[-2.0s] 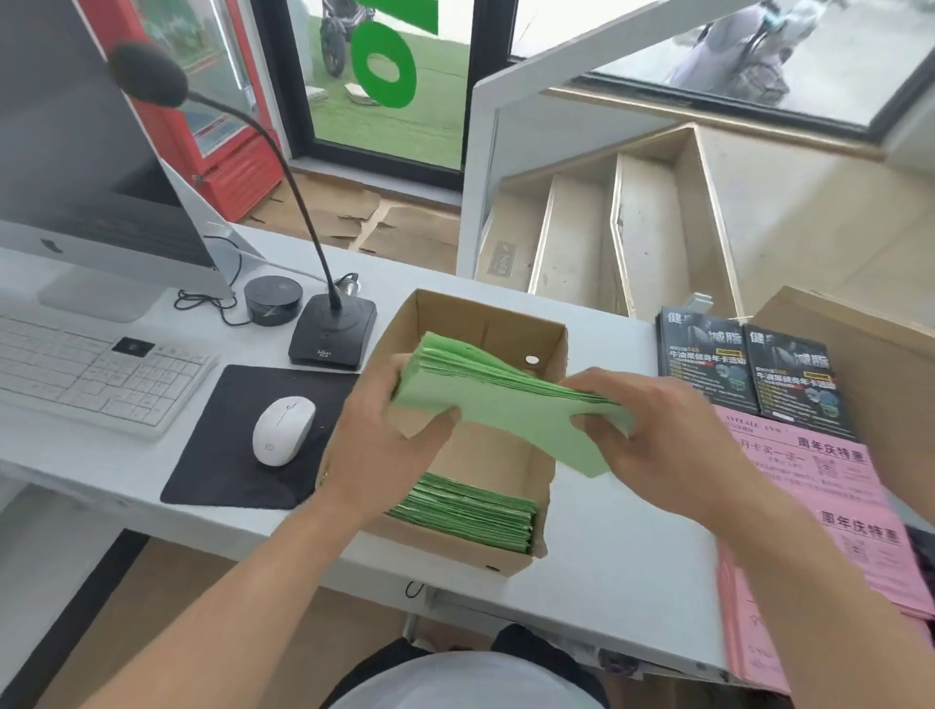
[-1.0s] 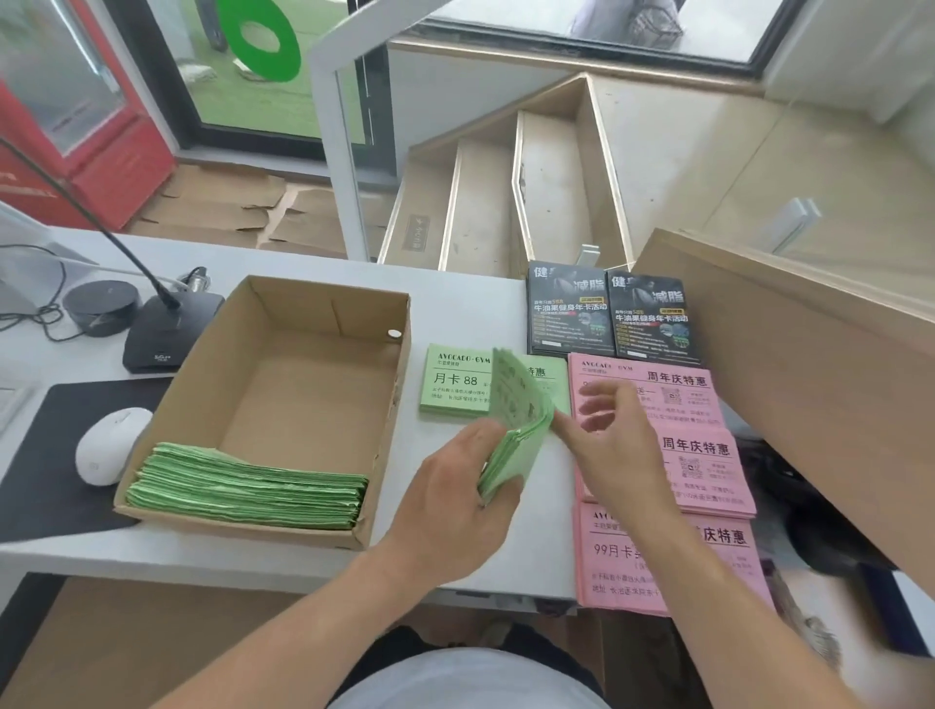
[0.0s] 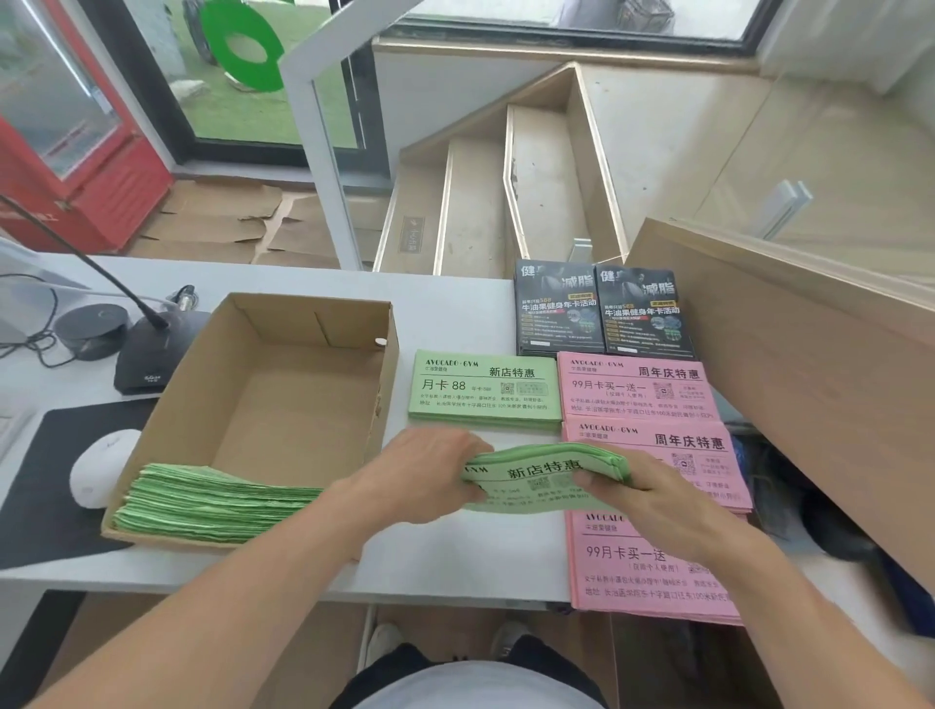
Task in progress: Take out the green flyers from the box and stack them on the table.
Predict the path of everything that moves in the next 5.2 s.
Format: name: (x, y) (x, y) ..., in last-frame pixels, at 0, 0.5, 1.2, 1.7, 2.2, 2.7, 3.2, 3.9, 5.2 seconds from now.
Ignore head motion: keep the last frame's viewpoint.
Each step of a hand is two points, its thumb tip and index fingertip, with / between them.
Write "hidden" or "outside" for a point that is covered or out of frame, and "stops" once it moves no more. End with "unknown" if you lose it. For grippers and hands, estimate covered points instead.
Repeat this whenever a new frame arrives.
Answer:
bunch of green flyers: (541, 478) (492, 471) (494, 380) (499, 381) (489, 383) stops
bunch of green flyers: hidden hidden hidden hidden hidden (178, 497) (107, 463) (461, 430) (499, 473)
left hand: (485, 487)/(480, 471) (427, 463)/(442, 449) (451, 396)/(464, 335) (455, 432)/(476, 342) (249, 389)/(245, 362) (217, 424)/(230, 424) (210, 423)/(185, 398) (486, 383)/(493, 382) (404, 455)/(434, 421)
right hand: (574, 476)/(541, 461) (535, 487)/(533, 476) (537, 375)/(549, 341) (539, 415)/(538, 388) (273, 458)/(271, 443) (277, 468)/(275, 462) (311, 417)/(276, 403) (539, 391)/(525, 375) (536, 458)/(529, 435)

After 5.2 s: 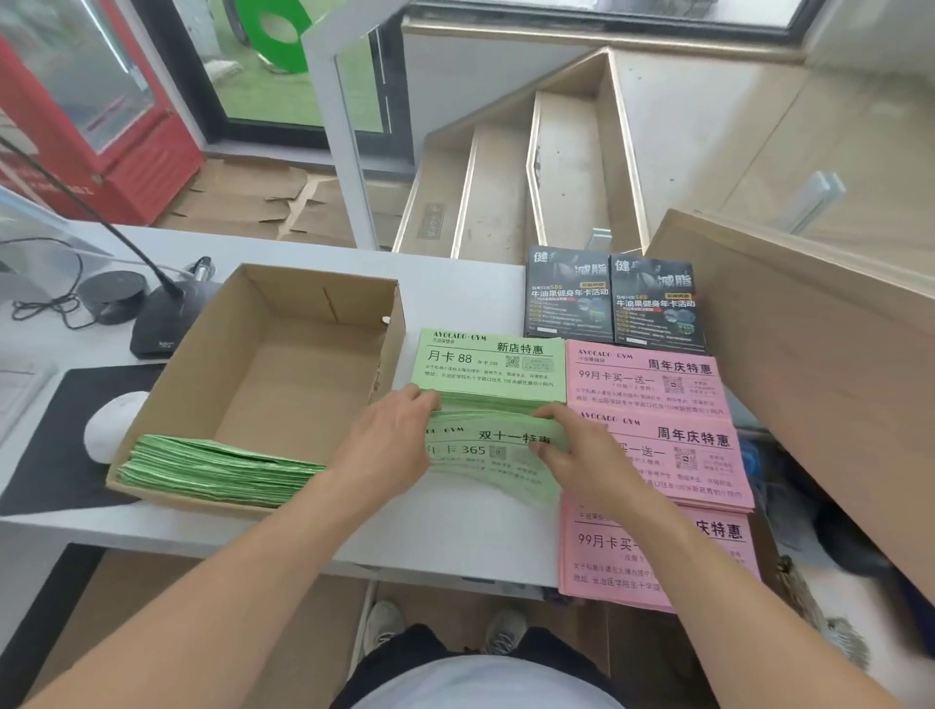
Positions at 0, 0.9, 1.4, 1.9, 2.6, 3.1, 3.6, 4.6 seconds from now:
bunch of green flyers: (489, 450) (477, 442) (383, 449) (383, 449) (383, 449) (383, 449) (383, 449) hidden
bunch of green flyers: hidden hidden hidden hidden (229, 437) (140, 412) (236, 397) (471, 434)
left hand: (402, 430)/(433, 399) (415, 462)/(454, 430) (329, 387)/(350, 372) (220, 406)/(236, 401) (223, 396)/(237, 409) (188, 386)/(131, 336) (293, 374)/(317, 357) (409, 410)/(439, 388)
right hand: (533, 443)/(529, 419) (534, 487)/(505, 464) (402, 395)/(383, 386) (264, 454)/(271, 449) (294, 411)/(286, 399) (240, 451)/(223, 438) (243, 453)/(277, 426) (526, 448)/(540, 425)

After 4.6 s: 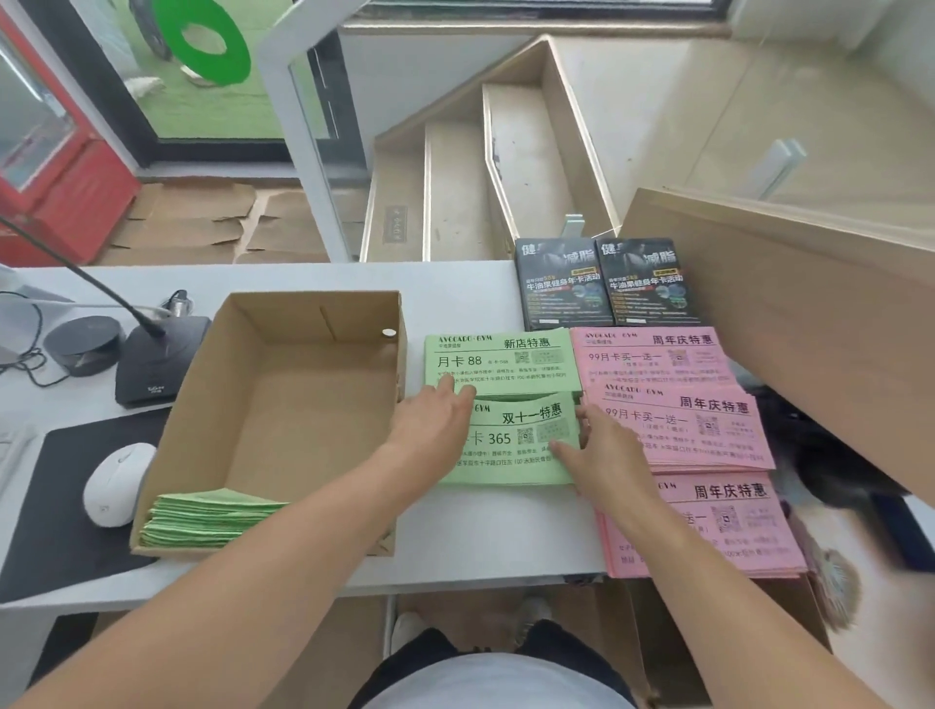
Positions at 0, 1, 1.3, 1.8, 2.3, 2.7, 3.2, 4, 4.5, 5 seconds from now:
bunch of green flyers: hidden hidden hidden (170, 478) (352, 466) (520, 423) (512, 543) (518, 443) (511, 446) (459, 460)
left hand: (433, 422)/(458, 395) (231, 434)/(238, 432) (204, 423)/(227, 436) (27, 401)/(96, 384) (395, 375)/(424, 374) (498, 424)/(483, 402) (453, 584)/(448, 566) (451, 461)/(412, 389) (447, 482)/(421, 392) (501, 494)/(496, 410)
right hand: (553, 441)/(563, 417) (318, 453)/(317, 442) (271, 520)/(279, 501) (296, 423)/(260, 423) (421, 426)/(421, 379) (589, 464)/(583, 437) (565, 522)/(555, 502) (551, 429)/(550, 388) (538, 482)/(524, 434) (491, 458)/(493, 414)

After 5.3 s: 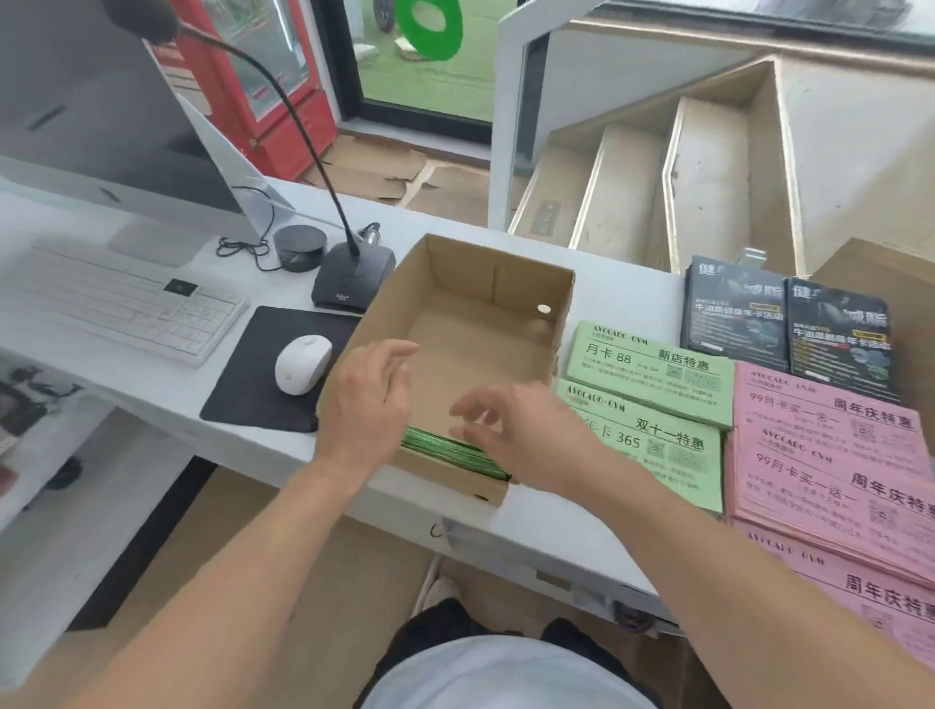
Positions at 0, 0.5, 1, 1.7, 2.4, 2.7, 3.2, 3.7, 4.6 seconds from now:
bunch of green flyers: hidden (439, 433) (497, 399) (734, 440) (674, 433) (672, 371) (662, 371) (632, 362) (632, 362)
left hand: (400, 366)/(414, 350) (411, 371)/(413, 378) (455, 316)/(467, 339) (700, 433)/(688, 405) (602, 425)/(587, 391) (601, 359)/(596, 301) (599, 350)/(580, 300) (519, 293)/(528, 265) (409, 344)/(410, 357)
right hand: (455, 423)/(451, 410) (470, 432)/(445, 418) (573, 348)/(545, 327) (805, 518)/(816, 500) (739, 451)/(739, 428) (724, 389)/(744, 365) (706, 378)/(738, 347) (612, 310)/(609, 296) (459, 429)/(448, 402)

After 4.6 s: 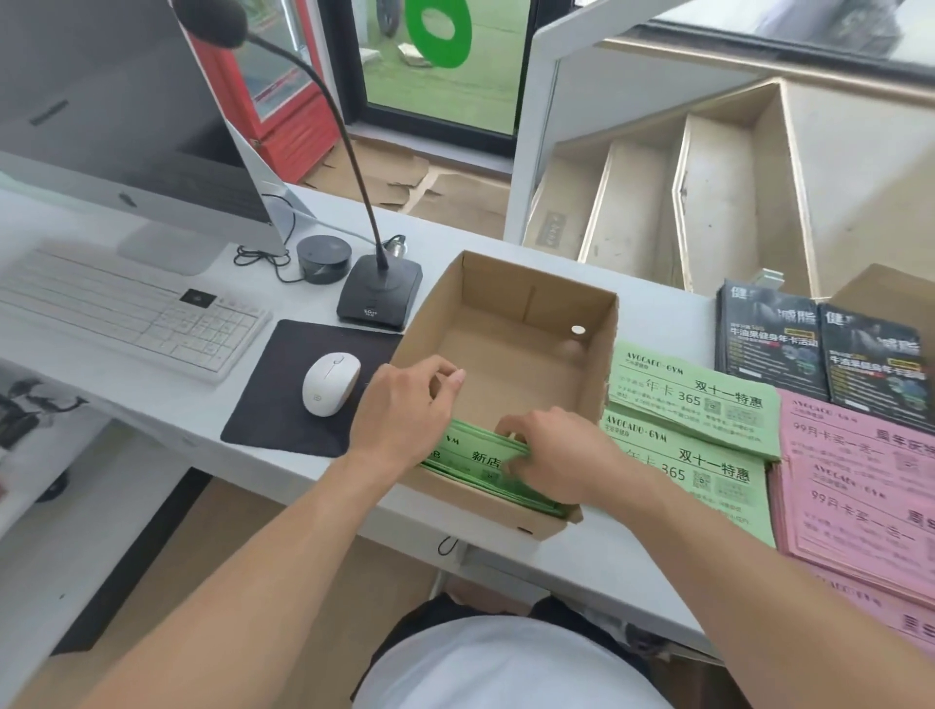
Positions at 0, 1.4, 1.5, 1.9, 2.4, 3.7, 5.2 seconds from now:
bunch of green flyers: hidden (471, 477) (472, 477) (475, 456) (600, 416) (842, 514) (683, 548)
left hand: (460, 369)/(457, 382) (463, 421)/(462, 431) (463, 422)/(463, 430) (467, 408)/(452, 430) (511, 367)/(554, 361) (749, 495)/(764, 471) (639, 554)/(648, 530)
right hand: (508, 459)/(493, 428) (488, 472)/(480, 476) (488, 470)/(482, 475) (519, 453)/(500, 441) (667, 427)/(670, 413) (913, 542)/outside (737, 556)/(711, 507)

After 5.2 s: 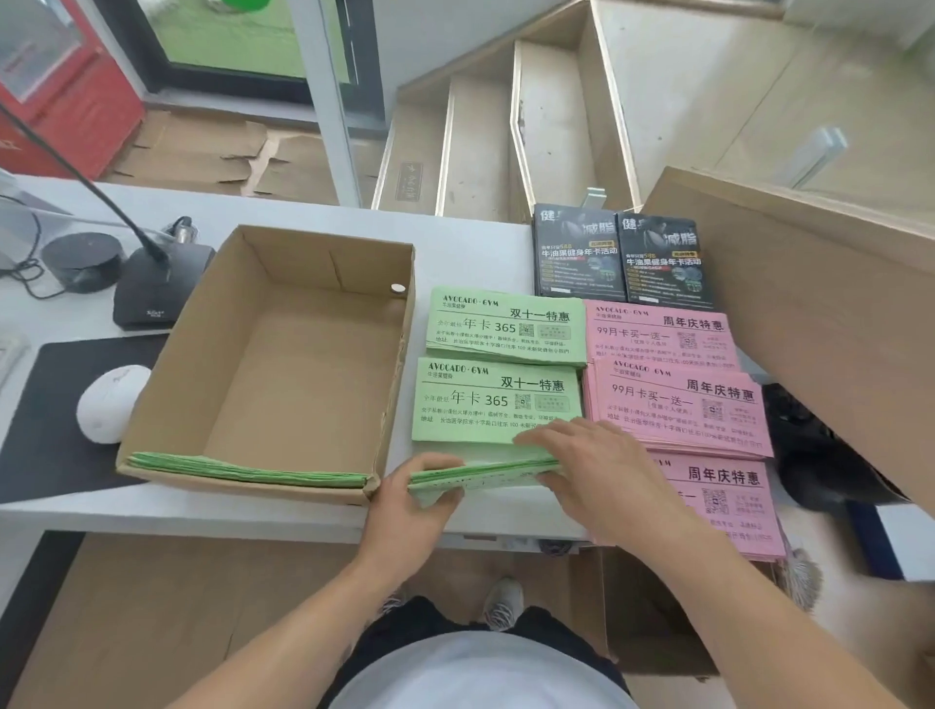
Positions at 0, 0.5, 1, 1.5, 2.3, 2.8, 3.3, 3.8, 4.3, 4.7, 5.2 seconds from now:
bunch of green flyers: (489, 472) (518, 412) (505, 402) (504, 401) (496, 406) (496, 406) (496, 406) (496, 406) hidden hidden hidden
bunch of green flyers: hidden hidden hidden hidden hidden hidden (275, 454) (301, 368) (510, 387) (508, 397) (505, 398)
left hand: (462, 488)/(464, 463) (459, 414)/(445, 367) (469, 462)/(441, 350) (428, 431)/(446, 351) (235, 371)/(239, 348) (217, 386)/(221, 395) (210, 388)/(220, 389) (229, 333)/(219, 333) (433, 360)/(453, 287) (434, 378)/(463, 312) (441, 427)/(476, 330)
right hand: (534, 464)/(511, 427) (589, 400)/(594, 373) (541, 429)/(541, 375) (543, 454)/(530, 377) (311, 443)/(301, 424) (280, 471)/(262, 473) (309, 459)/(279, 454) (377, 349)/(359, 338) (557, 375)/(570, 354) (539, 382)/(557, 339) (516, 448)/(520, 366)

